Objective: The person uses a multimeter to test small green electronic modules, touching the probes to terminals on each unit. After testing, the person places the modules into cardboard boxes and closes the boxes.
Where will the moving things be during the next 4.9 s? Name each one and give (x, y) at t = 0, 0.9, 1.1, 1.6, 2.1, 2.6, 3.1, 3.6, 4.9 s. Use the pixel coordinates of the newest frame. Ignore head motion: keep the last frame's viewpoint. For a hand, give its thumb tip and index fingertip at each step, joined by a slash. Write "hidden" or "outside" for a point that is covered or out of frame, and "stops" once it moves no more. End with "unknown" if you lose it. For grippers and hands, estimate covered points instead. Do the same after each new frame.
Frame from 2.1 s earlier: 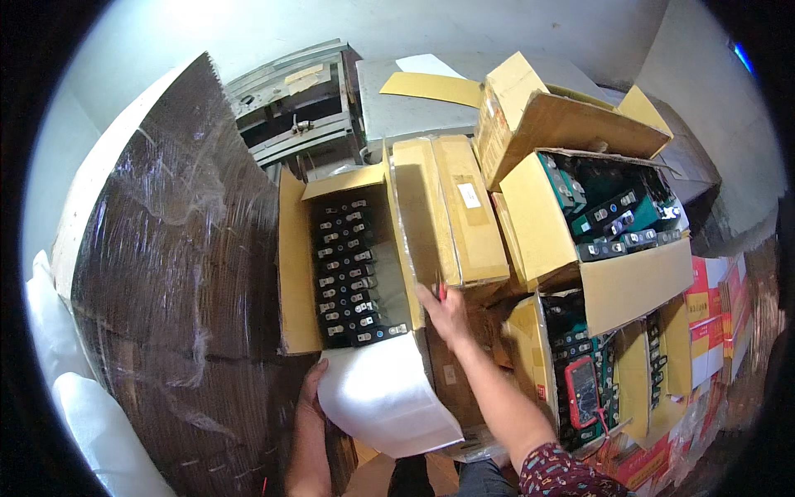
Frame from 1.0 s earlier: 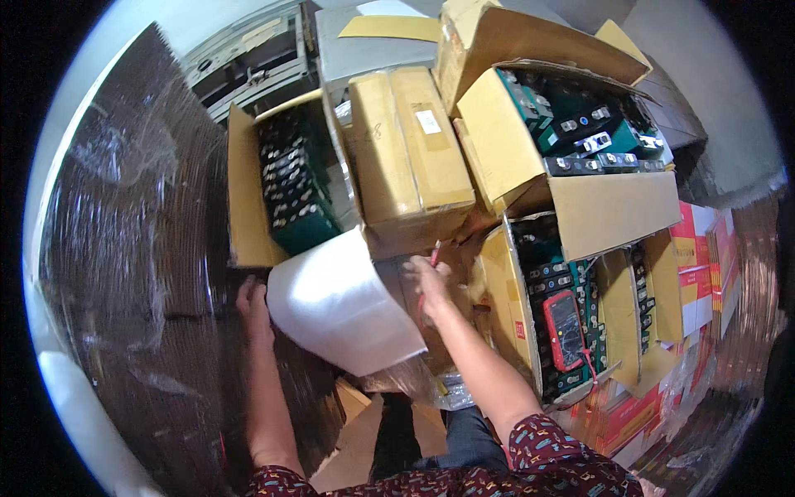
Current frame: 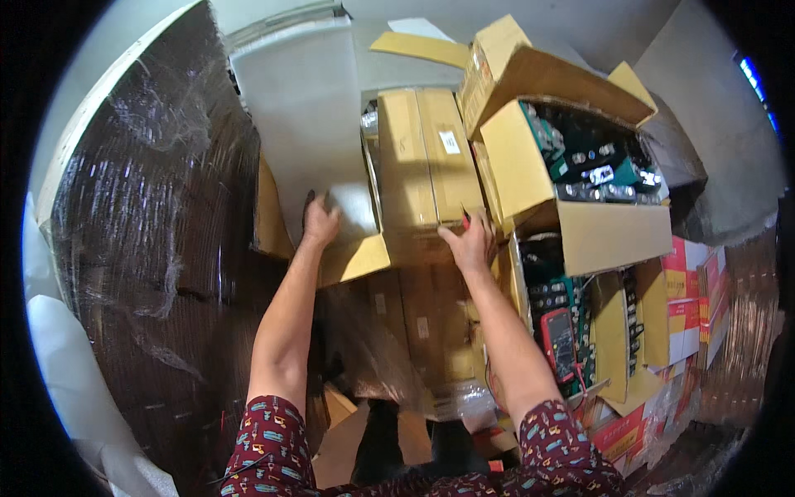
white foam sheet: (311, 137) (337, 160) stops
small red utility knife: (467, 221) (456, 227) (444, 211) (455, 191) (493, 190) (490, 213) (486, 240) (640, 341) hidden
taped cardboard box marked 87: (426, 168) (426, 168) (425, 158) (434, 176) (448, 181) (441, 175) (436, 173) (441, 173) (448, 176)
left hand: (336, 209)/(328, 189) (452, 233)/(446, 198) (424, 207)/(428, 188) (410, 203)/(407, 183) (405, 204)/(401, 187) (416, 202)/(416, 177) (421, 213)/(420, 187) (437, 208)/(437, 176) (437, 259)/(436, 225)
right hand: (446, 230)/(468, 217) (466, 221)/(465, 207) (453, 204)/(455, 189) (470, 203)/(470, 204) (481, 193)/(483, 186) (482, 200)/(497, 189) (481, 234)/(476, 239) (634, 335)/(638, 323) (465, 253)/(461, 226)

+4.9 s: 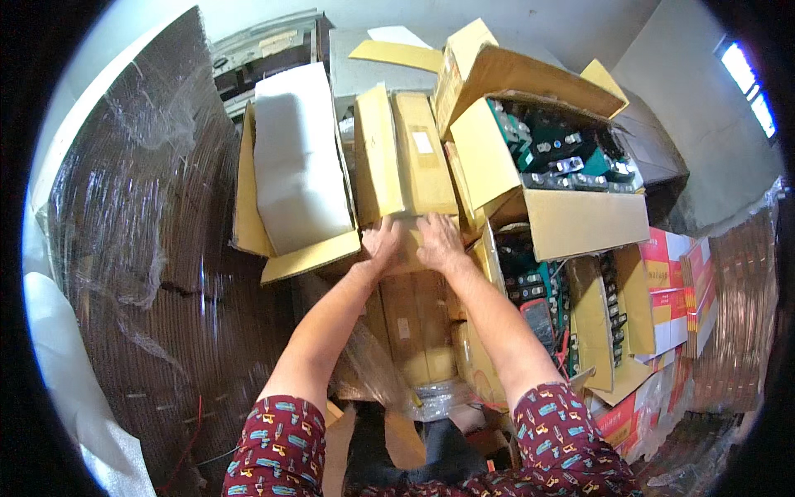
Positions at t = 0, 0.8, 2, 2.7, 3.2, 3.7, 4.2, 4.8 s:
taped cardboard box marked 87: (405, 171) (401, 182) (404, 215) (406, 227) (409, 251) (410, 258) (408, 307) (407, 330)
left hand: (400, 255)/(397, 222) (392, 239)/(388, 233) (393, 293)/(392, 294) (405, 319)/(403, 302) (404, 348)/(404, 336) (403, 355)/(404, 349) (403, 397)/(404, 385) (408, 414)/(404, 398)
right hand: (427, 246)/(421, 220) (416, 236)/(413, 226) (420, 283)/(415, 283) (423, 315)/(420, 315) (426, 347)/(424, 347) (426, 354)/(424, 354) (424, 396)/(421, 389) (419, 412)/(418, 401)

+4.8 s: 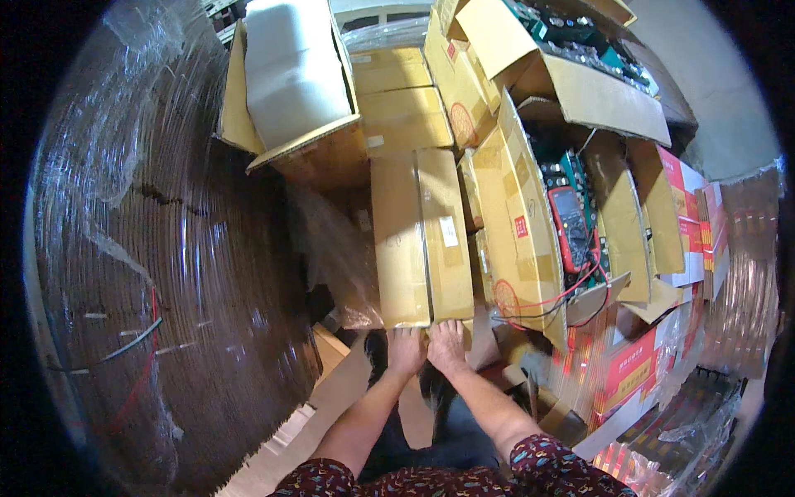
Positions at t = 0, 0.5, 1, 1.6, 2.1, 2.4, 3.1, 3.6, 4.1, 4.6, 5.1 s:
taped cardboard box marked 87: (420, 239) (426, 252) (417, 243) (421, 240) (424, 247) (425, 251) (416, 265) (409, 268) (389, 273) (412, 273) (415, 265)
left hand: (423, 340)/(419, 321) (383, 296)/(356, 272) (418, 294)/(394, 258) (380, 293)/(369, 280) (381, 293)/(368, 291) (383, 302)/(369, 302) (383, 281)/(348, 286) (361, 293)/(355, 297) (335, 298)/(333, 300) (370, 282)/(352, 282) (384, 292)/(369, 271)
right hand: (435, 337)/(435, 323) (471, 292)/(481, 267) (432, 292)/(452, 259) (417, 288)/(451, 250) (471, 277)/(475, 275) (473, 283)/(481, 285) (473, 274)/(478, 273) (463, 290)/(464, 291) (444, 282)/(446, 273) (471, 313)/(472, 318) (442, 307)/(461, 285)

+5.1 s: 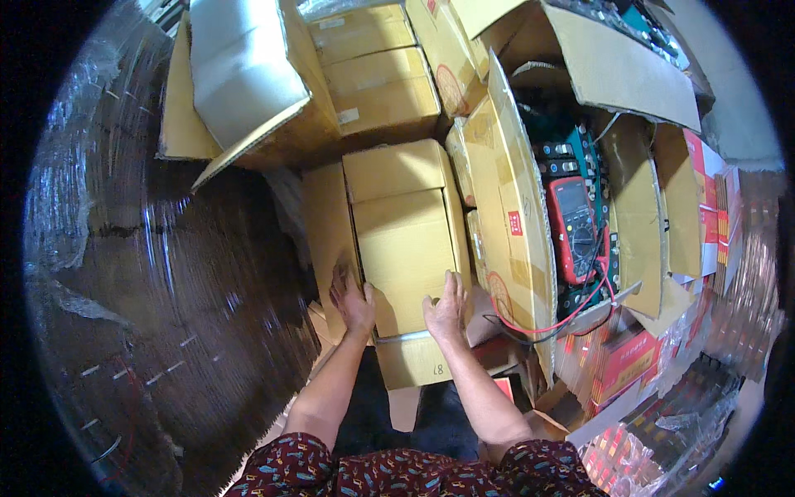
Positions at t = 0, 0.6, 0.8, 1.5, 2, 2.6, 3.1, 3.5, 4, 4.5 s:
folded cardboard insert: (405, 261) (399, 252) (412, 249) (394, 173) (371, 86) (376, 73) stops
green battery module: hidden hidden hidden (415, 292) (415, 292) (415, 292) (431, 291) (434, 294) (428, 295) (437, 294)
left hand: (367, 283)/(350, 262) (384, 138)/(368, 124) (380, 142)/(371, 128) (367, 273)/(371, 274) (368, 129)/(373, 133) (399, 301)/(394, 264) (386, 296)/(382, 263) (372, 290)/(366, 264) (370, 289)/(364, 265) (384, 285)/(379, 258)
right hand: (430, 297)/(451, 273) (439, 285)/(446, 287) (447, 295)/(450, 298) (433, 192)/(438, 196) (432, 338)/(433, 329) (429, 287)/(429, 292) (416, 284)/(422, 292) (419, 283)/(427, 289) (443, 284)/(428, 296) (415, 283)/(420, 282)

